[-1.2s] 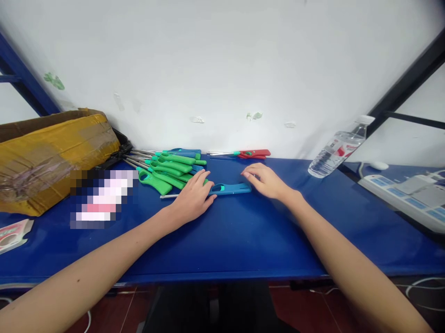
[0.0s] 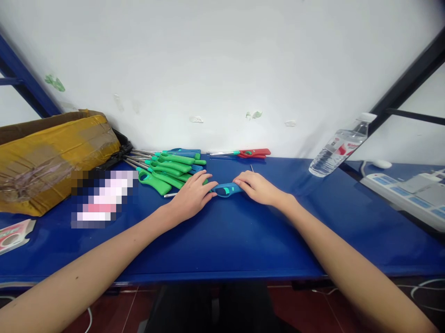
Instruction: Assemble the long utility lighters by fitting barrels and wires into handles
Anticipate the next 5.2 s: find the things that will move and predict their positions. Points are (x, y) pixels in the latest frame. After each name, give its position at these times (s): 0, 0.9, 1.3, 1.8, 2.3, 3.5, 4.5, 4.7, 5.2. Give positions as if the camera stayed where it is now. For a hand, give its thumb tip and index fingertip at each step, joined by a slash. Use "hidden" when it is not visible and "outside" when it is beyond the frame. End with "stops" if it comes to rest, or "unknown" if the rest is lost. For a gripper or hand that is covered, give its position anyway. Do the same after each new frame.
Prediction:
blue long utility lighter: (224, 190) (226, 192) (226, 192) (224, 188) (224, 187) (224, 190) (226, 182) stops
thin metal pin: (252, 168) hidden hidden hidden (252, 167) (253, 173) (256, 183) (256, 185) (254, 177)
left hand: (215, 193)/(218, 185) (211, 193)/(214, 187) (211, 193)/(214, 188) (210, 191)/(211, 190) (209, 191)/(211, 189) (213, 195)/(211, 191) (215, 191)/(212, 191) (214, 190)/(211, 189) (211, 189)/(209, 187)
right hand: (236, 182)/(234, 188) (242, 196)/(239, 185) (242, 196)/(241, 188) (242, 192)/(245, 186) (238, 196)/(239, 189) (243, 181)/(244, 175) (243, 181)/(237, 176) (246, 178)/(239, 171) (243, 183)/(239, 175)

